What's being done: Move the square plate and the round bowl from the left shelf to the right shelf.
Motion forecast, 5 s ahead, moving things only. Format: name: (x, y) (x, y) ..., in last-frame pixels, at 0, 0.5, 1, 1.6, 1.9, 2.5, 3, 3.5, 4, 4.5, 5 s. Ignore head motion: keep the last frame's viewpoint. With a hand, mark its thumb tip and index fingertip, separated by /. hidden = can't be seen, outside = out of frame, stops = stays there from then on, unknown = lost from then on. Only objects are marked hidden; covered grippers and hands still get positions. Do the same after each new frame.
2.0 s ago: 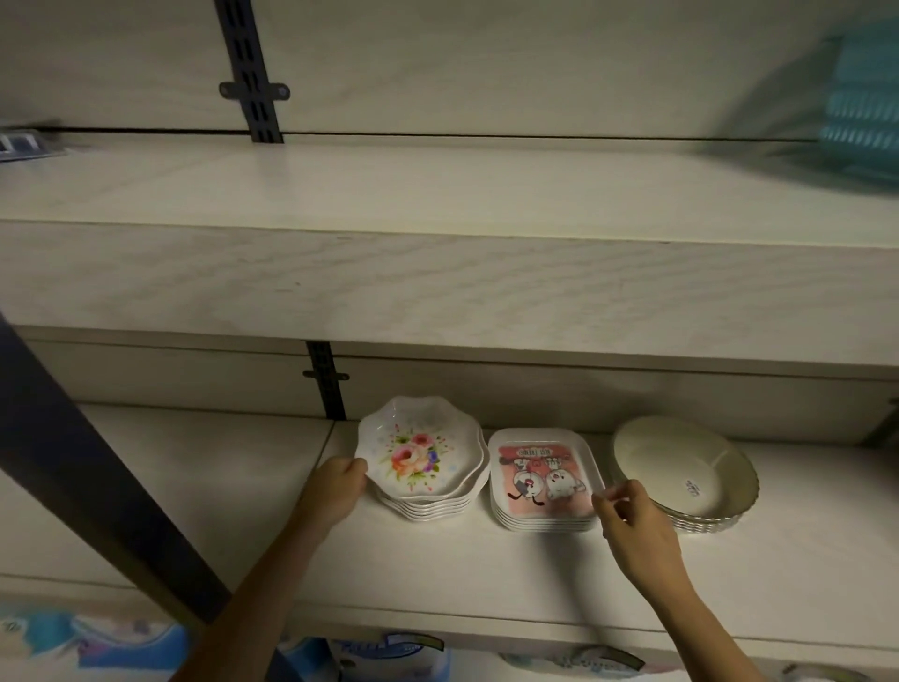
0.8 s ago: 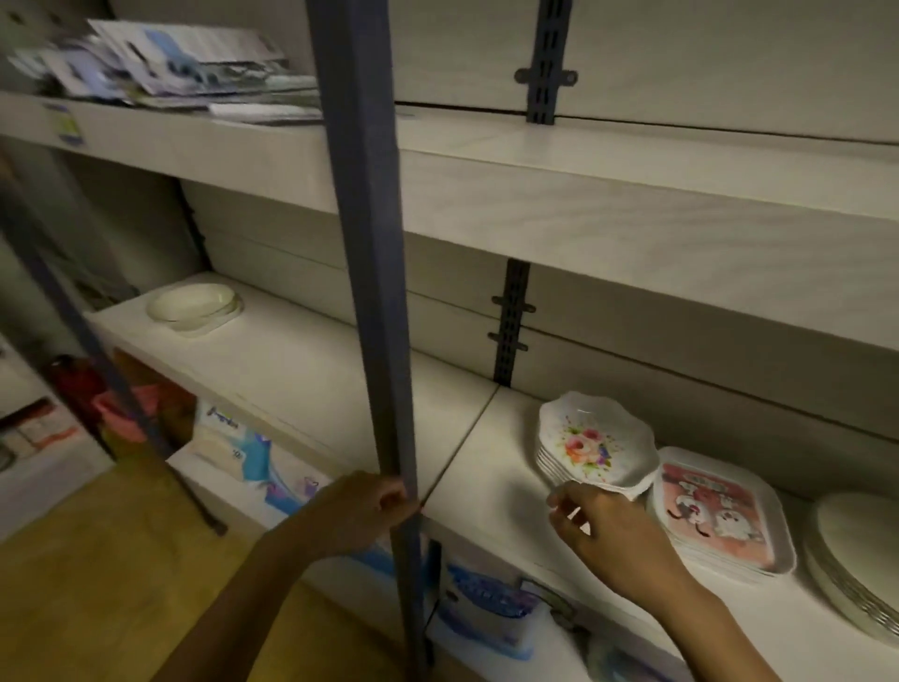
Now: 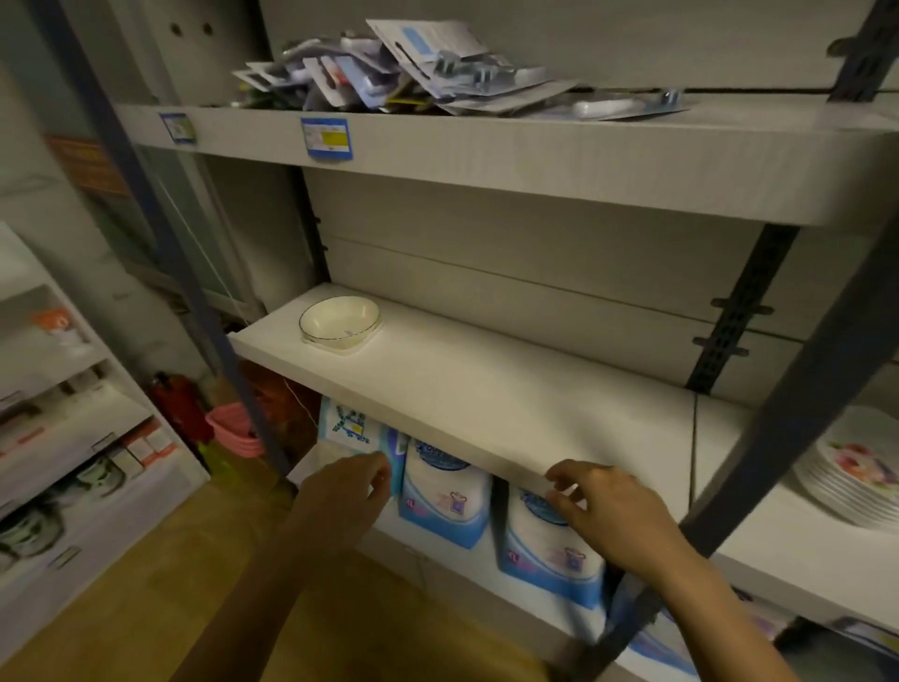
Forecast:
square Happy Easter plate: (344, 345) (344, 345) (344, 345) (344, 345) (346, 334) (368, 312) (433, 363) (597, 554) (842, 652) outside outside
round cream bowl: (340, 321) (340, 321) (340, 321) (338, 316) (369, 308) (393, 354) (468, 480) outside outside outside outside
left hand: (392, 467)/(391, 470) (297, 365)/(296, 371) (278, 323)/(275, 330) (269, 308)/(261, 315) (305, 312)/(299, 319) (323, 304)/(329, 307) (378, 331)/(389, 332) (529, 491)/(536, 492) (753, 562)/(747, 564) (875, 535)/(875, 540) outside
right hand: (541, 483)/(536, 464) (407, 383)/(412, 377) (362, 332)/(378, 334) (366, 317)/(377, 320) (396, 326)/(401, 328) (414, 386)/(416, 389) (495, 558)/(500, 567) outside outside outside outside

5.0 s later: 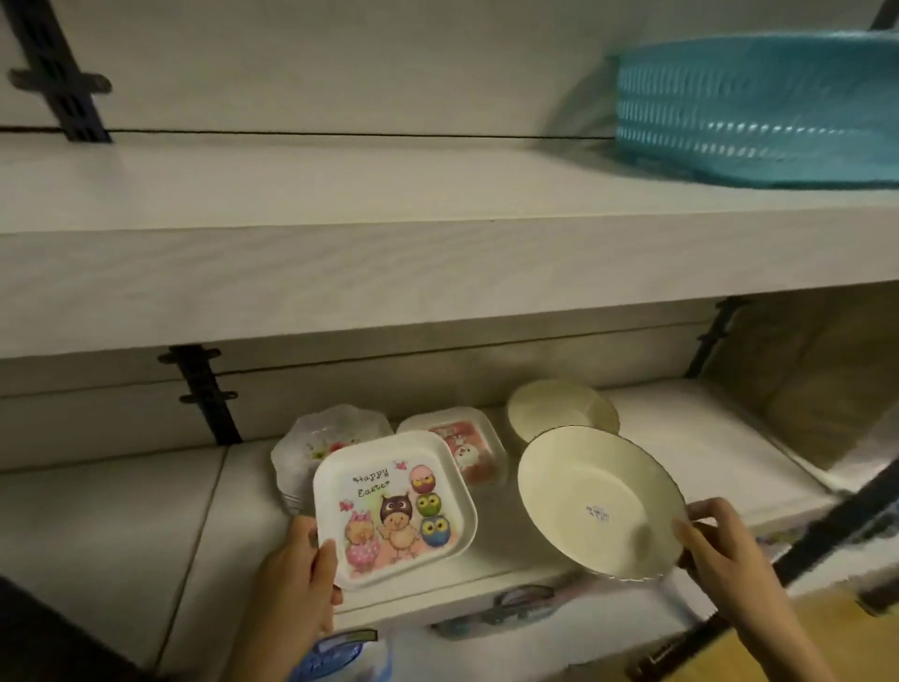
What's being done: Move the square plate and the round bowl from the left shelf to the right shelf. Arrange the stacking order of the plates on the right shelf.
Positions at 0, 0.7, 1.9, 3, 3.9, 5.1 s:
square Happy Easter plate: (393, 508) (456, 443) stops
round cream bowl: (603, 502) (620, 441) (566, 415) stops
stack of flower-shaped plates: (326, 447) (326, 447) (326, 447) (338, 462) (410, 462) (682, 443)
left hand: (331, 535)/(337, 541) (414, 456)/(404, 455) (384, 495)/(380, 510) (289, 480)/(291, 463) (357, 479)/(359, 467) (678, 458)/(659, 449)
right hand: (670, 517)/(672, 522) (680, 448)/(678, 453) (606, 410)/(622, 408) (366, 465)/(369, 480) (457, 482)/(454, 459) (731, 457)/(722, 453)

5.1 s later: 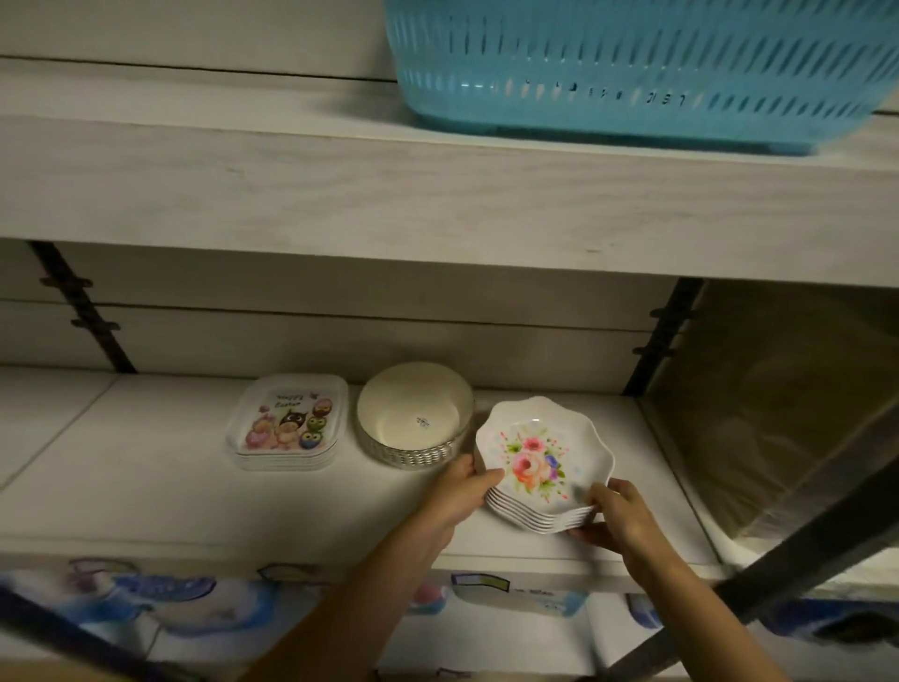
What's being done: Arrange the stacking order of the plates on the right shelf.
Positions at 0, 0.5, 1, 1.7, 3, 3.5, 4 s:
round cream bowl: (416, 406) (416, 406) (416, 406) (410, 389) (120, 455) (114, 455) (103, 455)
stack of round cream bowls: (416, 418) (416, 418) (417, 416) (411, 399) (125, 466) (117, 465) (107, 462)
left hand: (500, 475)/(498, 462) (484, 464)/(482, 482) (383, 415)/(372, 432) (366, 428)/(373, 421) (43, 474)/(60, 476) (96, 409)/(99, 390) (245, 414)/(250, 400)
right hand: (581, 490)/(587, 484) (584, 471)/(614, 455) (466, 393)/(471, 388) (459, 390)/(471, 379) (153, 476)/(163, 479) (221, 425)/(241, 432) (311, 425)/(348, 403)

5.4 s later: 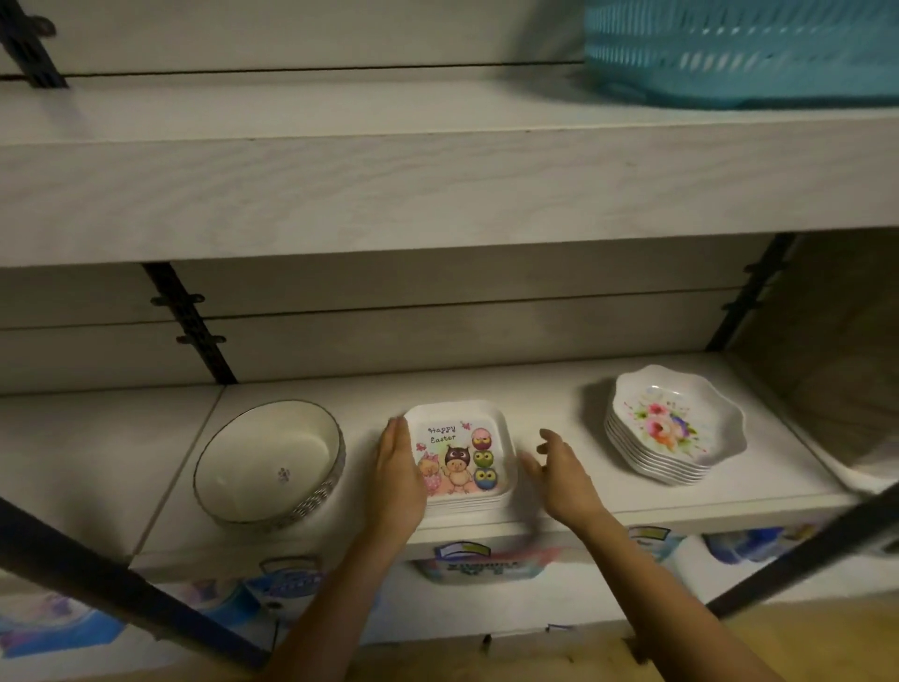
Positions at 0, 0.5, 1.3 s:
stack of flower-shaped plates: (673, 425) (673, 425) (627, 437)
left hand: (408, 457)/(399, 408) (607, 410)/(581, 398) (603, 453)/(578, 439)
right hand: (519, 451)/(537, 430) (736, 423)/(761, 401) (686, 425)/(667, 414)

